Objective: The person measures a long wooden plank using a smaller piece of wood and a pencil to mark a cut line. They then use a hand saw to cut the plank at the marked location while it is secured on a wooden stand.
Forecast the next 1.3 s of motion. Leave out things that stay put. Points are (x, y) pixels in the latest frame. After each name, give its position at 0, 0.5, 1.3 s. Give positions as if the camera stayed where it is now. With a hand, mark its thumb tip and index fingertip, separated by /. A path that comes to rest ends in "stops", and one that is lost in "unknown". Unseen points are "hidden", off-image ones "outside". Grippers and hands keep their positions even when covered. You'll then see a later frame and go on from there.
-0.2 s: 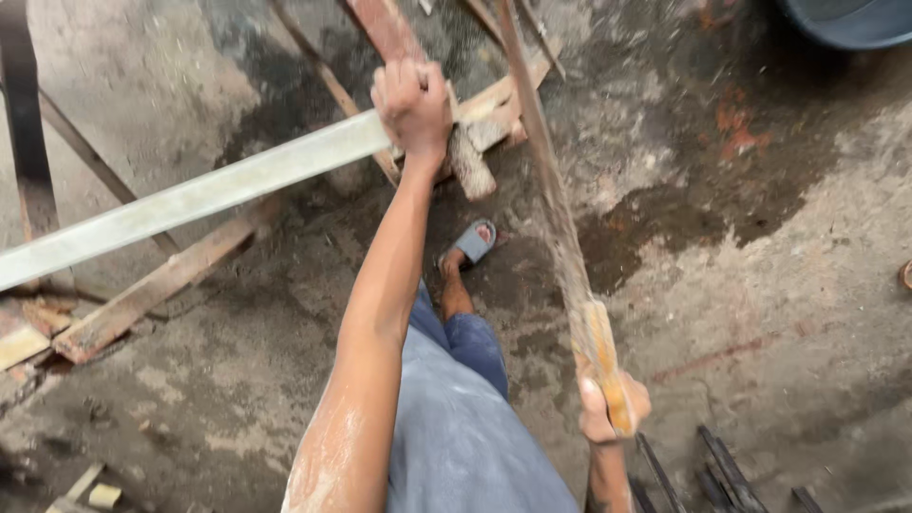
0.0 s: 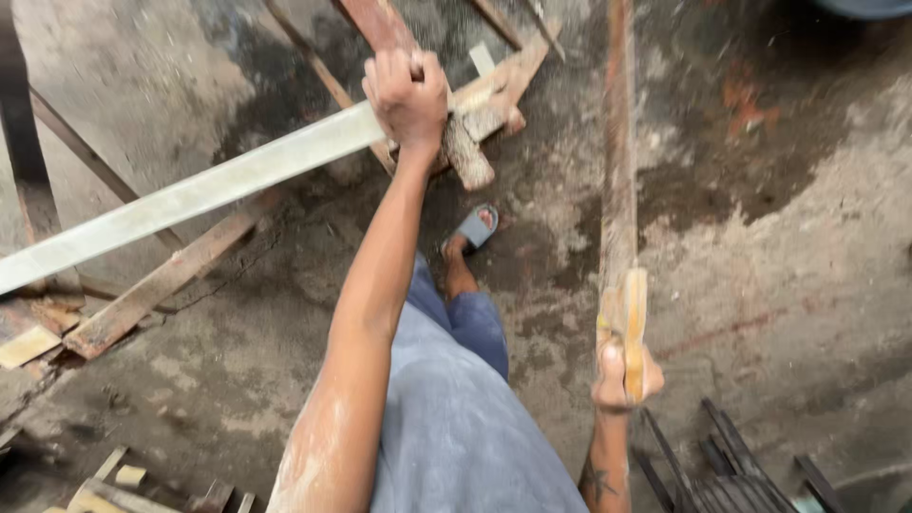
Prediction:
hand saw with yellow handle: (620, 214) (621, 263) (592, 296)
long white wooden plank: (200, 194) (227, 182) (265, 159)
left hand: (418, 50)/(412, 76) (395, 79)/(379, 73) (367, 128)/(355, 74)
right hand: (612, 348)/(610, 350) (604, 365)/(597, 371) (596, 350)/(592, 355)

